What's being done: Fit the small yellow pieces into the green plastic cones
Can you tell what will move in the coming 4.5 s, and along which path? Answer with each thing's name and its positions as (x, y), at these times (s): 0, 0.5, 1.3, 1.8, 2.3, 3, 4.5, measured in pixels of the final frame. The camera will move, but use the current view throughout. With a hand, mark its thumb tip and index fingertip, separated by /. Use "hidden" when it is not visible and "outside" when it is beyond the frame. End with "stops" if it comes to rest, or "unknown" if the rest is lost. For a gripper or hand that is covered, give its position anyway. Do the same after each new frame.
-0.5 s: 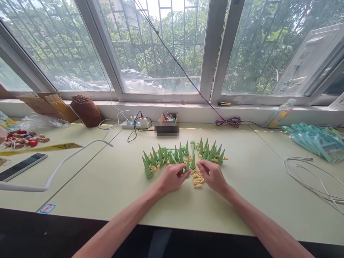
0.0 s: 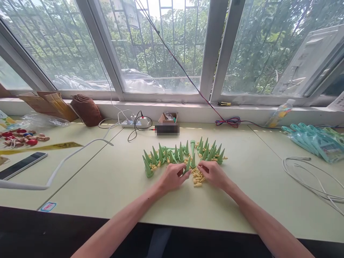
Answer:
small yellow piece: hidden hidden (196, 179) (194, 176) (195, 169) (194, 168) (192, 170)
left hand: (189, 172)/(180, 176) (189, 168)/(179, 173) (188, 164)/(178, 171) (187, 160)/(179, 170) (187, 161)/(179, 168) (190, 163)/(180, 172) (189, 165)/(181, 172)
right hand: (199, 167)/(201, 173) (197, 175)/(201, 177) (198, 182)/(199, 185) (195, 177)/(197, 181) (196, 170)/(197, 175) (196, 168)/(196, 173) (196, 170)/(200, 178)

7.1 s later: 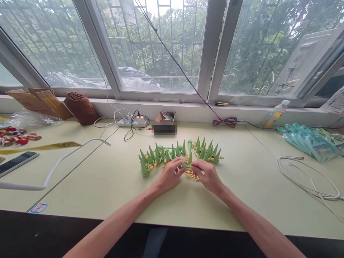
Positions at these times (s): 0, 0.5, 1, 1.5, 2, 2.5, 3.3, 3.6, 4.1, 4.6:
left hand: (186, 168)/(189, 167) (188, 170)/(189, 169) (188, 170)/(190, 168) (188, 171)/(190, 170) (186, 165)/(183, 169) (188, 167)/(182, 169) (189, 174)/(189, 174) (189, 171)/(185, 174) stops
right hand: (193, 167)/(190, 169) (193, 167)/(189, 170) (193, 167)/(190, 170) (193, 167)/(192, 172) (190, 171)/(188, 166) (191, 170)/(188, 168) (192, 168)/(197, 178) (192, 167)/(192, 173) (192, 169)/(186, 165) (191, 169)/(190, 173)

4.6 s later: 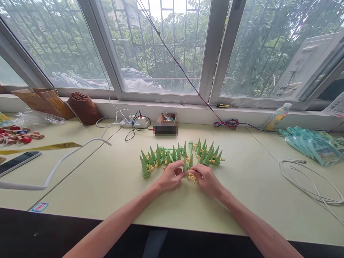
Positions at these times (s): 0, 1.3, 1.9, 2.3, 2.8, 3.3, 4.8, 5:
right hand: (192, 170)/(190, 175) (192, 172)/(188, 169) (193, 169)/(193, 177) (193, 169)/(194, 176) (192, 171)/(187, 167) (192, 170)/(188, 171) (192, 171)/(189, 170) (193, 171)/(191, 175)

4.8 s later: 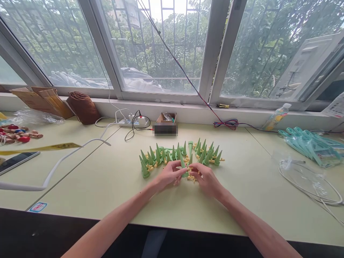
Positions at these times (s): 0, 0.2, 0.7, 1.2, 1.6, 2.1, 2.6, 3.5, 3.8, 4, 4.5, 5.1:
green plastic cone: (183, 166) (185, 168) (187, 170) (184, 168) (185, 168) (185, 168) (183, 167) (184, 167) (185, 169) (187, 171) (189, 174) (186, 169)
left hand: (188, 169)/(188, 171) (190, 173)/(187, 175) (190, 175)/(190, 175) (190, 171)/(189, 173) (191, 173)/(189, 174) (191, 172)/(189, 173) (188, 168)/(188, 172) (188, 171)/(190, 173) (189, 174)/(192, 174) (192, 176)/(194, 174) (191, 179)/(191, 181) (191, 173)/(189, 174)
right hand: (192, 171)/(189, 170) (192, 171)/(191, 176) (193, 170)/(195, 177) (192, 171)/(188, 168) (192, 171)/(191, 175) (192, 170)/(191, 175) (191, 172)/(189, 169) (192, 173)/(191, 172) (192, 172)/(193, 176) (193, 170)/(197, 179) (193, 169)/(201, 178) (193, 169)/(191, 169)

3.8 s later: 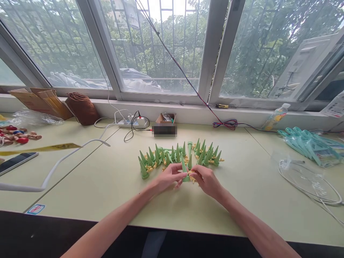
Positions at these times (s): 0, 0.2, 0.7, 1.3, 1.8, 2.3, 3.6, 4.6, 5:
left hand: (189, 175)/(191, 175) (191, 177)/(193, 175) (190, 180)/(190, 182) (190, 173)/(188, 175) (188, 172)/(188, 174) (189, 175)/(189, 176) (189, 171)/(188, 174) (189, 172)/(184, 174) (188, 170)/(187, 172)
right hand: (191, 173)/(193, 177) (193, 171)/(196, 180) (193, 170)/(201, 178) (192, 170)/(190, 170) (191, 172)/(189, 173) (191, 172)/(193, 178) (191, 172)/(189, 175) (190, 174)/(188, 173) (190, 173)/(188, 171)

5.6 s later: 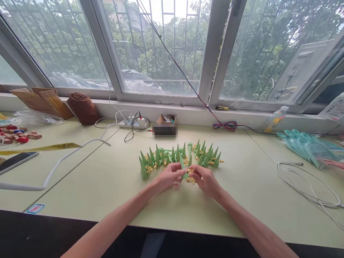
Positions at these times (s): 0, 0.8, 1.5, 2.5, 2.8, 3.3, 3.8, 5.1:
left hand: (188, 171)/(188, 173) (190, 176)/(191, 177) (191, 179)/(192, 178) (189, 172)/(189, 175) (188, 172)/(188, 175) (189, 173)/(187, 176) (189, 174)/(188, 177) (187, 168)/(187, 173)
right hand: (191, 173)/(189, 171) (192, 172)/(196, 181) (192, 172)/(200, 180) (191, 171)/(190, 172) (191, 172)/(187, 169) (191, 172)/(188, 174) (191, 173)/(192, 180) (192, 172)/(188, 170)

